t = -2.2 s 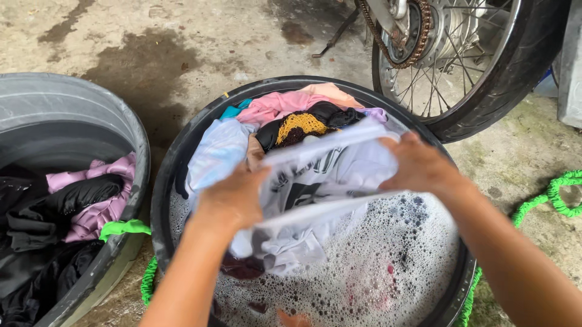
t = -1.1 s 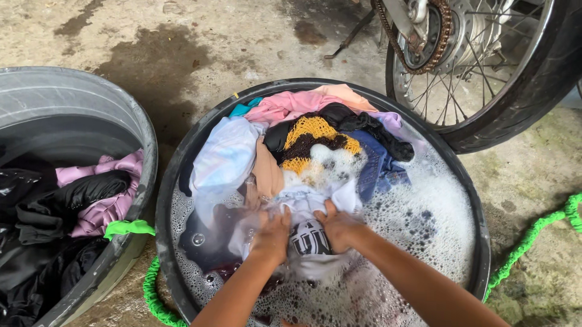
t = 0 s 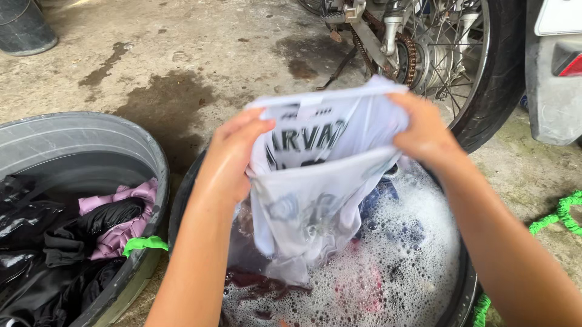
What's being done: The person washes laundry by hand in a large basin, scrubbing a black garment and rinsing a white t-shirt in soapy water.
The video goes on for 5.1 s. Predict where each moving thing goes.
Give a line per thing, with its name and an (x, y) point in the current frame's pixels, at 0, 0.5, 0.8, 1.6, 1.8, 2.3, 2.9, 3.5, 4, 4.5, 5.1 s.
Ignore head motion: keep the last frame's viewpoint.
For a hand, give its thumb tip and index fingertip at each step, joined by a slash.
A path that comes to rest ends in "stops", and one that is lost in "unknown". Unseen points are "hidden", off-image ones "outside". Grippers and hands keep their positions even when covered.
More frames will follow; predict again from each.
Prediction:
white printed t-shirt: (316, 177) (321, 194) (309, 226) (305, 239) (307, 233) (324, 185) (317, 233) (314, 233) (315, 225) (331, 195) (309, 180)
left hand: (266, 125)/(269, 110) (276, 208)/(267, 157) (282, 265)/(281, 207) (278, 254)/(278, 221) (269, 265)/(277, 241) (255, 153)/(274, 124) (284, 269)/(296, 210) (290, 259)/(293, 230) (270, 253)/(279, 222) (323, 169)/(309, 136) (305, 116)/(309, 108)
right hand: (400, 138)/(386, 95) (389, 186)/(371, 134) (343, 245)/(321, 199) (328, 245)/(313, 220) (346, 247)/(330, 214) (413, 136)/(388, 111) (348, 255)/(324, 201) (331, 262)/(314, 226) (356, 228)/(346, 202) (365, 147)/(350, 125) (309, 248)/(341, 188)

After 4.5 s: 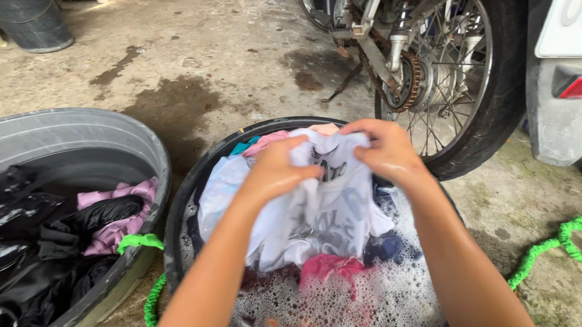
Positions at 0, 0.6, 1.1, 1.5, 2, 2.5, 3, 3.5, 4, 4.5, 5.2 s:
white printed t-shirt: (323, 200) (302, 185) (294, 176) (309, 228) (303, 240) (313, 237) (301, 239) (305, 237) (313, 242) (315, 242) (329, 224)
left hand: (316, 174)/(304, 141) (299, 120)/(303, 114) (191, 100)/(200, 92) (245, 192)/(244, 190) (286, 235)/(286, 218) (291, 240)/(293, 228) (291, 217)/(291, 212) (310, 183)/(314, 178) (292, 257)/(283, 194) (289, 275)/(282, 255) (343, 182)/(329, 146)
right hand: (358, 154)/(344, 132) (302, 253)/(336, 195) (378, 151)/(375, 150) (361, 222)/(360, 194) (299, 264)/(310, 206) (311, 291)/(310, 245) (306, 258)/(308, 210) (309, 213)/(308, 208) (312, 227)/(325, 201) (328, 255)/(320, 230) (335, 162)/(331, 128)

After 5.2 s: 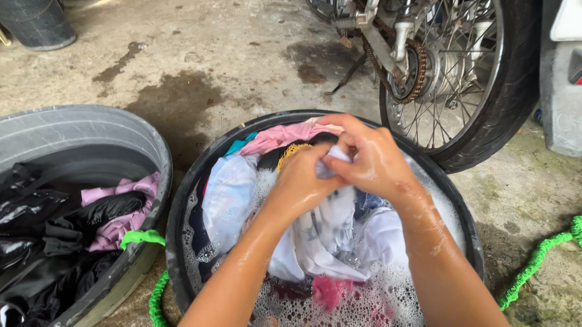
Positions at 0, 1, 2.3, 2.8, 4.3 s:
white printed t-shirt: (329, 223) (312, 239) (329, 190) (316, 229) (332, 181)
left hand: (343, 180)/(329, 142) (294, 245)/(293, 245) (232, 181)/(241, 185) (304, 236)/(308, 208) (283, 181)/(288, 161)
right hand: (334, 159)/(331, 124) (307, 272)/(312, 228) (373, 170)/(362, 147) (337, 243)/(315, 210) (343, 151)/(337, 122)

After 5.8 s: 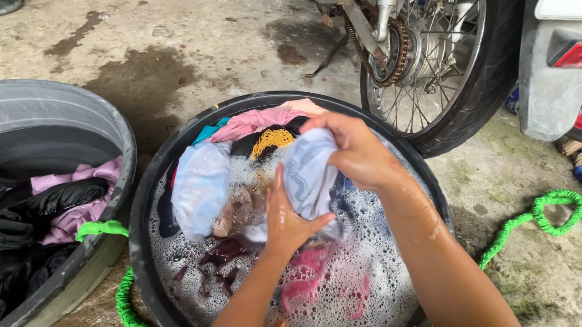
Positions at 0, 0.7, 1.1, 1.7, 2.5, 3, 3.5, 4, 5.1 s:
white printed t-shirt: (309, 177) (295, 168) (305, 179) (324, 211) (304, 193) (298, 226) (317, 198) (303, 196) (235, 177)
left hand: (336, 222)/(283, 164) (272, 159)/(256, 142) (267, 184)/(257, 175) (283, 187)/(314, 173) (307, 212)/(313, 195) (298, 232)/(299, 216) (265, 188)/(289, 178) (297, 192)/(295, 175) (195, 180)/(210, 173)
right hand: (325, 166)/(302, 135) (327, 174)/(307, 172) (346, 162)/(333, 151) (350, 198)/(336, 204) (315, 162)/(302, 169) (308, 186)/(288, 189) (353, 160)/(341, 165) (325, 173)/(319, 175) (267, 157)/(250, 165)

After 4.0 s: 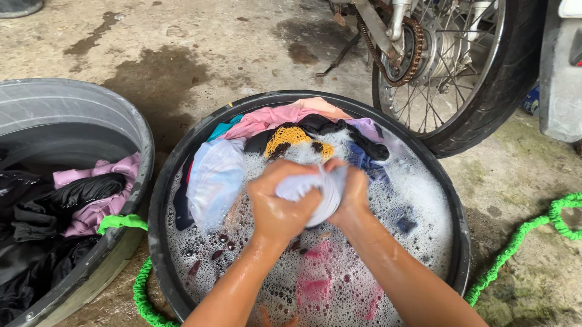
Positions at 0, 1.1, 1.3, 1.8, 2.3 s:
white printed t-shirt: (314, 191) (246, 172) (194, 163) (127, 180) (141, 196)
left hand: (309, 186)/(307, 168) (208, 175)/(222, 169) (144, 169)/(164, 158) (75, 194)/(95, 185) (106, 200)/(88, 195)
right hand: (336, 168)/(330, 170) (278, 152)/(261, 160) (232, 141)/(218, 143) (153, 156)/(147, 152) (168, 163)/(165, 157)

